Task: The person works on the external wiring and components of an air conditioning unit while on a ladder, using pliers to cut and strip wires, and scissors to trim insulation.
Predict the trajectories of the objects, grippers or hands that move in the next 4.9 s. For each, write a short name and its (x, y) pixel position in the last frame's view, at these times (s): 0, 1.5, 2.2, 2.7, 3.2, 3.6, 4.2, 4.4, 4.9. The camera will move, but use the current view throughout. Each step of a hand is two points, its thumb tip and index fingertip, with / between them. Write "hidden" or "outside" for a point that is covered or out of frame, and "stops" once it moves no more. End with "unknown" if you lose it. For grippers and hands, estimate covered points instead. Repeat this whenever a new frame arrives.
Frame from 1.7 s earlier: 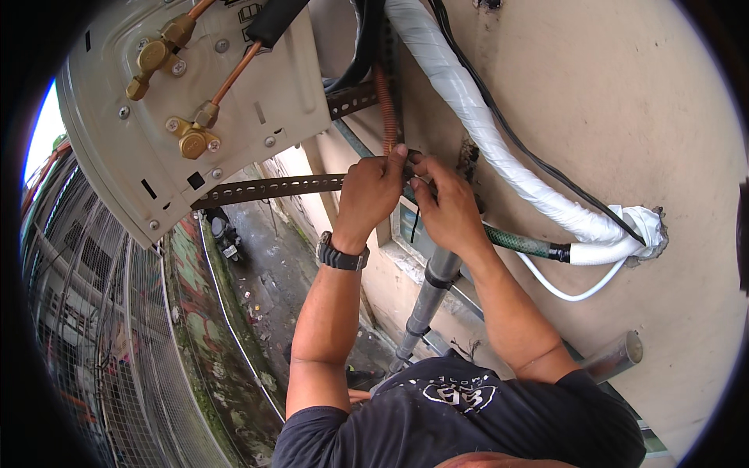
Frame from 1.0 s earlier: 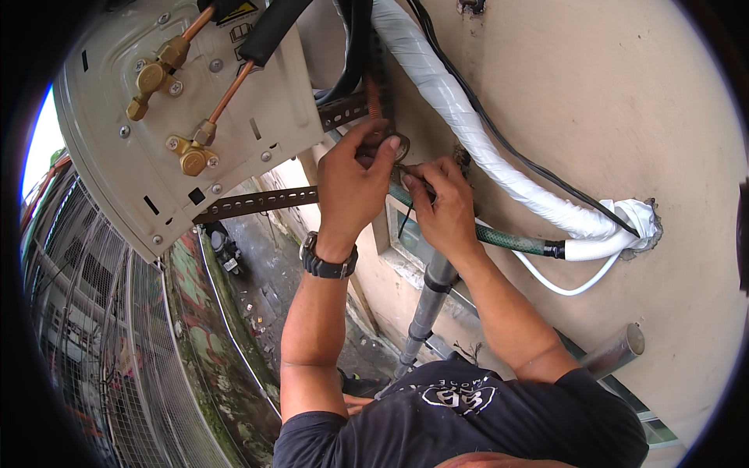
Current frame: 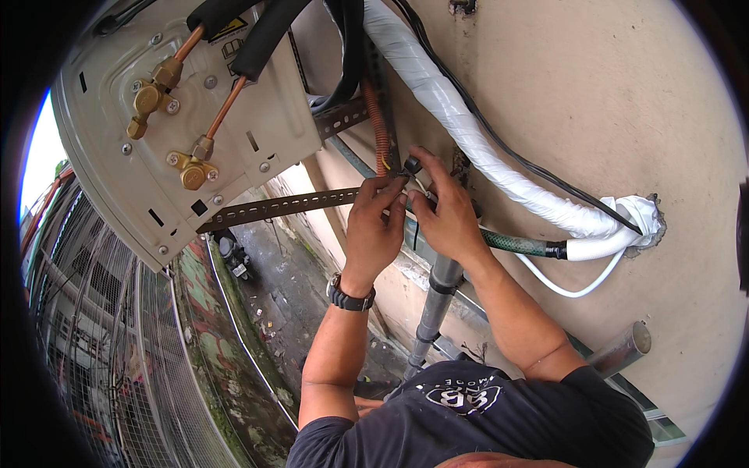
black electrical tape roll: (412, 165) (401, 183) (391, 165) (392, 195) (383, 199) (387, 196) (387, 192) (387, 190) (370, 200)
white cable with spliced wires: (549, 285) (549, 282) (548, 281) (547, 279) (544, 273) (546, 272) (544, 275) (546, 277) (543, 271)
left hand: (398, 194)/(399, 178) (392, 186)/(385, 181) (400, 187)/(385, 175) (384, 186)/(382, 176) (382, 191)/(365, 176) (380, 188)/(360, 164) (373, 188)/(379, 175) (373, 185)/(380, 172) (367, 191)/(376, 192)
right hand: (415, 193)/(416, 151) (409, 193)/(411, 177) (395, 181)/(404, 149) (395, 223)/(395, 211) (397, 180)/(399, 181) (391, 178)/(392, 180) (390, 212)/(380, 191) (404, 191)/(401, 164) (389, 196)/(389, 191)

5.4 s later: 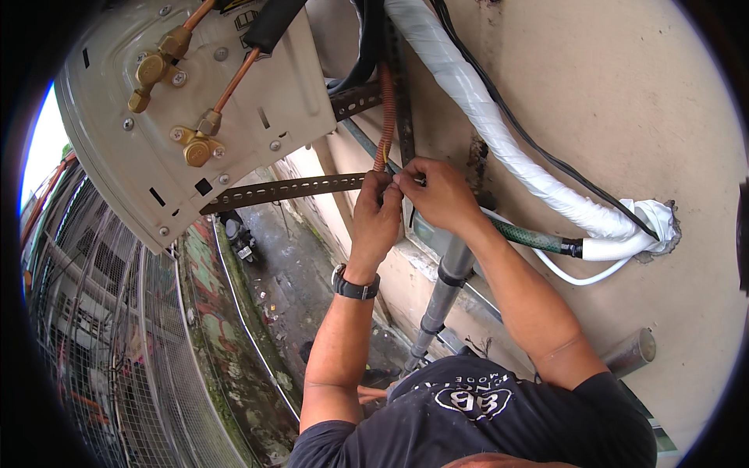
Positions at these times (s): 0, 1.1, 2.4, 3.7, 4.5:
black electrical tape roll: (385, 192) (406, 280) hidden hidden hidden
left hand: (393, 186)/(396, 186) (411, 280)/(405, 269) (354, 165)/(359, 156) (371, 106)/(380, 104) (381, 145)/(387, 134)
right hand: (398, 180)/(404, 181) (392, 170)/(403, 162) (427, 209)/(421, 172) (585, 436)/(579, 439) (532, 386)/(541, 375)

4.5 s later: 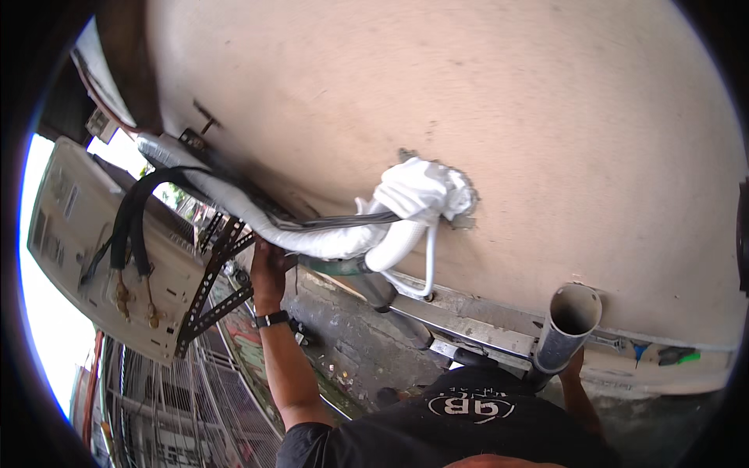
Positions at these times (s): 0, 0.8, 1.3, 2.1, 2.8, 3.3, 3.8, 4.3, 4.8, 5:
blue-handled scissors: hidden (613, 400) (337, 341) (285, 285) (285, 268) (284, 269) (284, 268) (286, 263) (298, 307) (307, 317)
white cable with spliced wires: (412, 290) (412, 290) (412, 290) (412, 290) (392, 278) (394, 279) (385, 281) (383, 280) (360, 286) (360, 286)
left hand: (271, 246)/(275, 233) (276, 245)/(285, 234) (281, 246)/(291, 236) (277, 249)/(286, 239) (287, 249)/(290, 236) (292, 258)/(286, 233) (289, 258)/(284, 230) (289, 264)/(282, 231) stops
right hand: (562, 349)/(565, 335) (622, 411)/(624, 403) (367, 381)/(367, 334) (290, 279)/(298, 290) (283, 282)/(291, 249) (296, 280)/(289, 248) (292, 276)/(288, 247) (295, 272)/(292, 242) (308, 322)/(316, 305) (318, 332)/(325, 316)

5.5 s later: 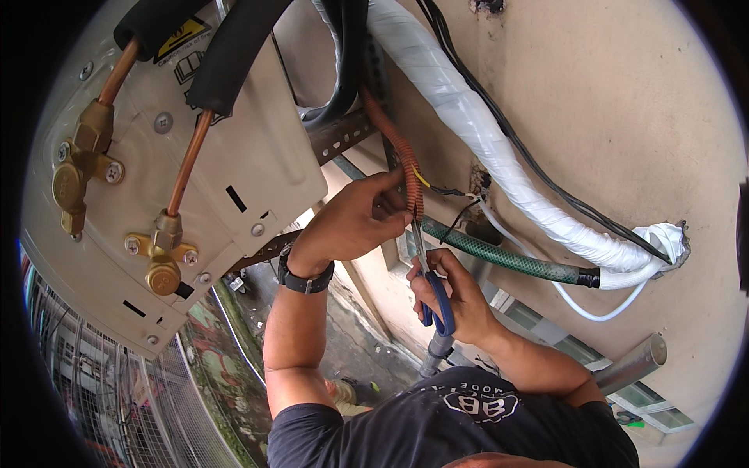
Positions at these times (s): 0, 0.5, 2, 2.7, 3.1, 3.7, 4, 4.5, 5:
blue-handled scissors: (428, 274) (423, 269) (405, 259) (439, 222) (427, 210) (426, 215) (420, 223) (421, 221) (426, 220)
orange corrugated conduit: (404, 152) (399, 150) (385, 151) (386, 155) (390, 150) (384, 154) (389, 146) stops
white cable with spliced wires: (559, 289) (559, 289) (559, 289) (574, 312) (560, 299) stops
left hand: (411, 218)/(417, 187) (402, 221)/(400, 178) (379, 198)/(374, 183) (405, 211)/(389, 182) (406, 209)/(389, 179) (394, 185)/(380, 175) (401, 178)/(402, 171) (402, 183)/(398, 170) (405, 180)/(399, 166)
right hand: (414, 281)/(413, 272) (400, 276)/(404, 271) (388, 265)/(385, 264) (423, 225)/(435, 187) (412, 207)/(422, 181) (404, 223)/(413, 195) (403, 228)/(418, 190) (402, 232)/(417, 196) (404, 233)/(417, 197)

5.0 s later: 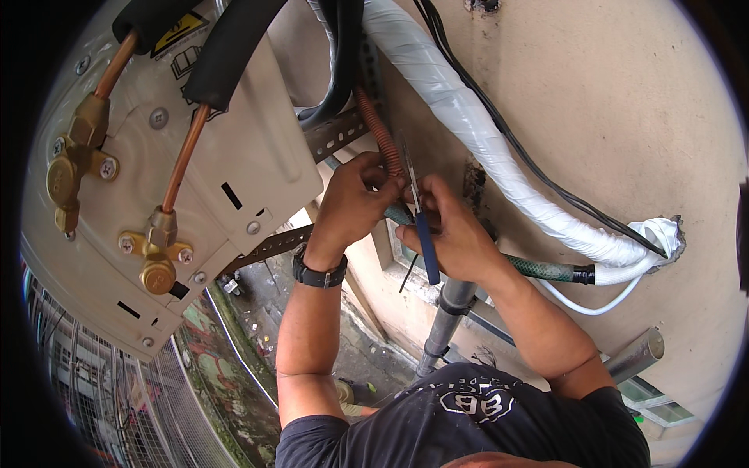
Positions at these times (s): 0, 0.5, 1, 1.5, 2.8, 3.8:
blue-handled scissors: (421, 218) (428, 208) (424, 223) (440, 218) (432, 208) (434, 203)
orange corrugated conduit: (384, 140) (389, 138) (387, 147) (375, 129) (367, 120) (367, 118)
white cable with spliced wires: (556, 294) (559, 292) (559, 296) (557, 297) (590, 311) (590, 311)
left hand: (400, 178)/(393, 164) (403, 176)/(397, 155) (394, 189)/(382, 153) (398, 166)/(401, 155) (397, 165)/(395, 159) (399, 167)/(403, 161)
right hand: (400, 231)/(412, 195) (403, 224)/(413, 182) (402, 234)/(417, 188) (414, 228)/(435, 179) (405, 229)/(441, 177) (406, 227)/(434, 170)

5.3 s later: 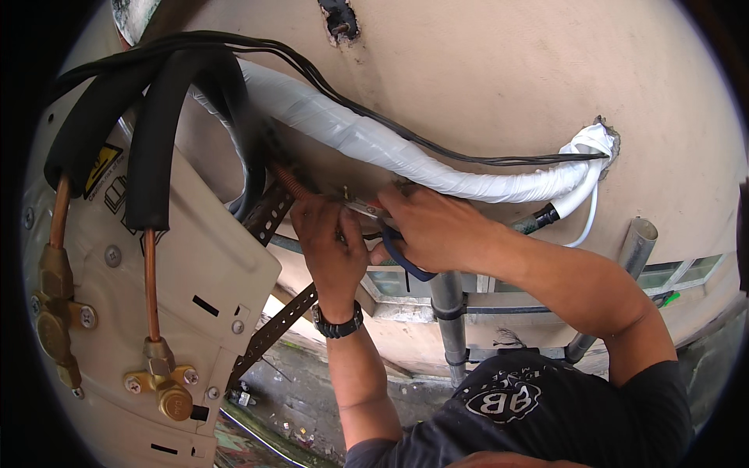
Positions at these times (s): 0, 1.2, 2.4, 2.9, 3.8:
blue-handled scissors: (387, 228) (381, 244) (376, 240) (383, 229) (386, 214)
orange corrugated conduit: (295, 187) (294, 193) (302, 194) (298, 206) (368, 203)
left hand: (346, 214)/(347, 212) (338, 228)/(336, 218) (352, 223)/(347, 215) (329, 224)/(334, 220) (340, 203)/(326, 187)
right hand: (377, 258)/(393, 209) (364, 268)/(388, 225) (363, 271)/(397, 221) (373, 257)/(374, 201) (375, 244)/(377, 197)

